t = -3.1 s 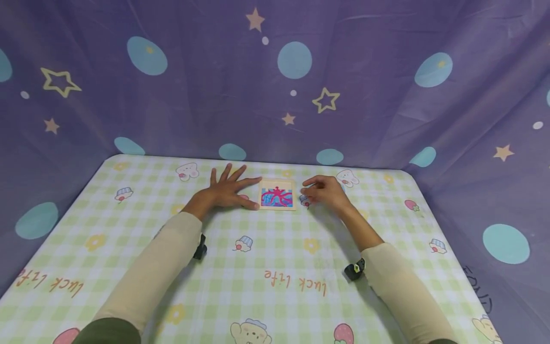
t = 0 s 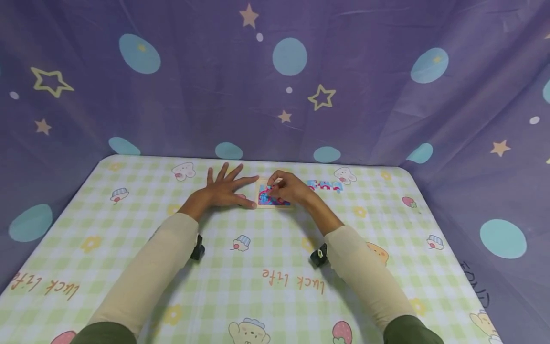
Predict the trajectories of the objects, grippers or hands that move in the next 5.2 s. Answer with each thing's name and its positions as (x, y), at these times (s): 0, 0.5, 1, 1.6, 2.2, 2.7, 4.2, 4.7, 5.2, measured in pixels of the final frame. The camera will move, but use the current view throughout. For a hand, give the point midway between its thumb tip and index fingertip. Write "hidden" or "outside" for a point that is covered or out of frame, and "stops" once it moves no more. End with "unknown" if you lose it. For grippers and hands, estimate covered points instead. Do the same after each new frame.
light blue jigsaw piece with red streak: (265, 189) (266, 190) (282, 191) (298, 194) (310, 193) (313, 196) hidden hidden hidden
thin white stick: hidden hidden (292, 185) (309, 188) (322, 188) (326, 189) hidden hidden hidden
right hand: (263, 190) (265, 188) (279, 189) (297, 190) (310, 192) (312, 193) (308, 193) (290, 192) (273, 193)

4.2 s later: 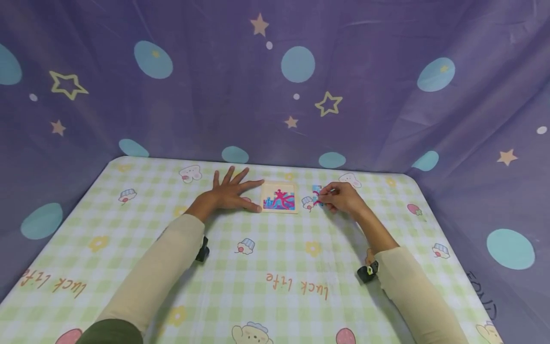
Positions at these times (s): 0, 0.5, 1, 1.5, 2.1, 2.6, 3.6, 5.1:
red starfish center jigsaw piece: (280, 194) (280, 194) (280, 194) (280, 194) (280, 194) (281, 192) (283, 194) (308, 199)
right hand: (313, 197) (295, 196) (278, 197) (276, 198) (276, 199) (277, 196) (278, 193) (306, 197)

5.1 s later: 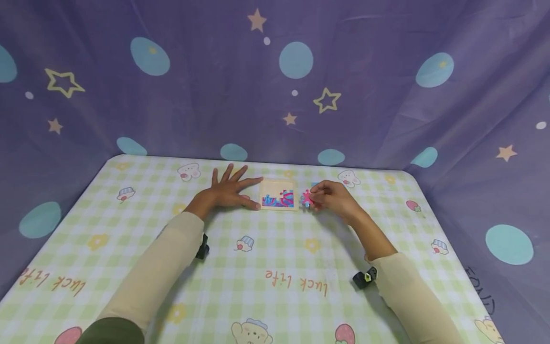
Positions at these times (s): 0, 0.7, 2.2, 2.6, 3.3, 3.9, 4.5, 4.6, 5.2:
red starfish center jigsaw piece: (307, 197) (325, 195) (330, 198) stops
right hand: (305, 195) (322, 195) (327, 195) (319, 190) (290, 194) (284, 197) stops

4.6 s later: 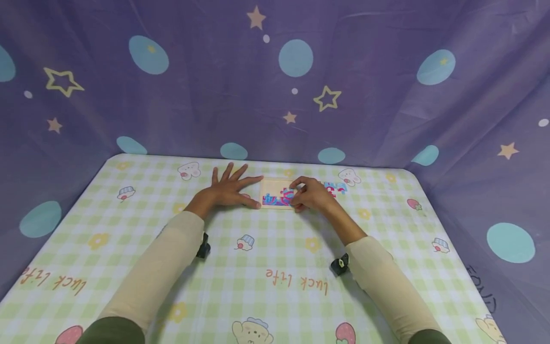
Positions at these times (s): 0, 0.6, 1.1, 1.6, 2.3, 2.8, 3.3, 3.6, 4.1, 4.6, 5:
pink and blue edge jigsaw piece: (288, 192) (288, 191) (289, 191) (293, 192) (313, 195) (326, 193) (340, 195) (344, 195) stops
thin white stick: hidden hidden (300, 184) (304, 185) (325, 190) (339, 189) (352, 189) (357, 191) stops
right hand: (283, 196) (284, 195) (287, 190) (291, 189) (313, 192) (326, 192) (338, 191) (343, 193) stops

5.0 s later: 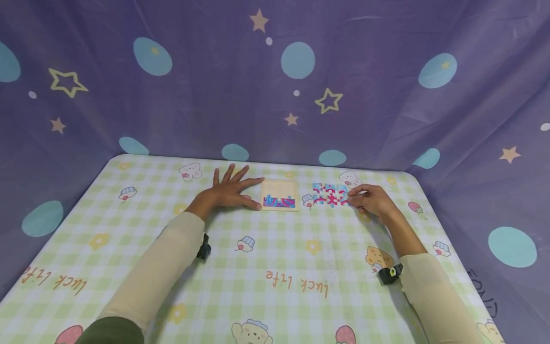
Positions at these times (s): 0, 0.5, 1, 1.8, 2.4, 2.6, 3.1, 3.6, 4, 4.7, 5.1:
thin white stick: (357, 195) (344, 189) hidden hidden hidden hidden hidden hidden hidden hidden hidden
right hand: (343, 197) (329, 192) (306, 193) (283, 196) (269, 198) (268, 200) (266, 202) (267, 203) (267, 203) stops

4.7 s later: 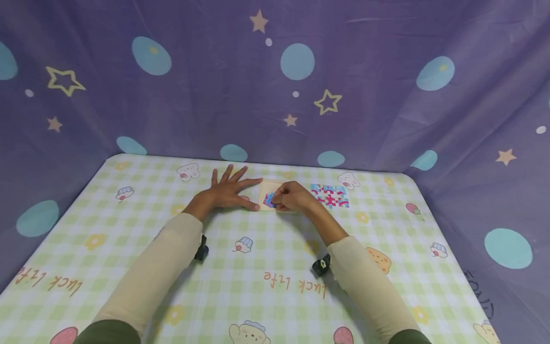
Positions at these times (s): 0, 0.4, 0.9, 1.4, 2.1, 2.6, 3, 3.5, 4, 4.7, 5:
blue and purple corner jigsaw piece: (270, 200) (270, 201) (275, 199) (290, 202) (315, 210) (317, 213) (318, 212) (317, 213) (317, 213) hidden hidden
thin white stick: hidden hidden hidden (302, 194) hidden hidden hidden (318, 197) hidden hidden hidden
right hand: (267, 200) (266, 199) (273, 197) (288, 199) (312, 207) (315, 211) (314, 210) (308, 206) (291, 198) (276, 203) (276, 205)

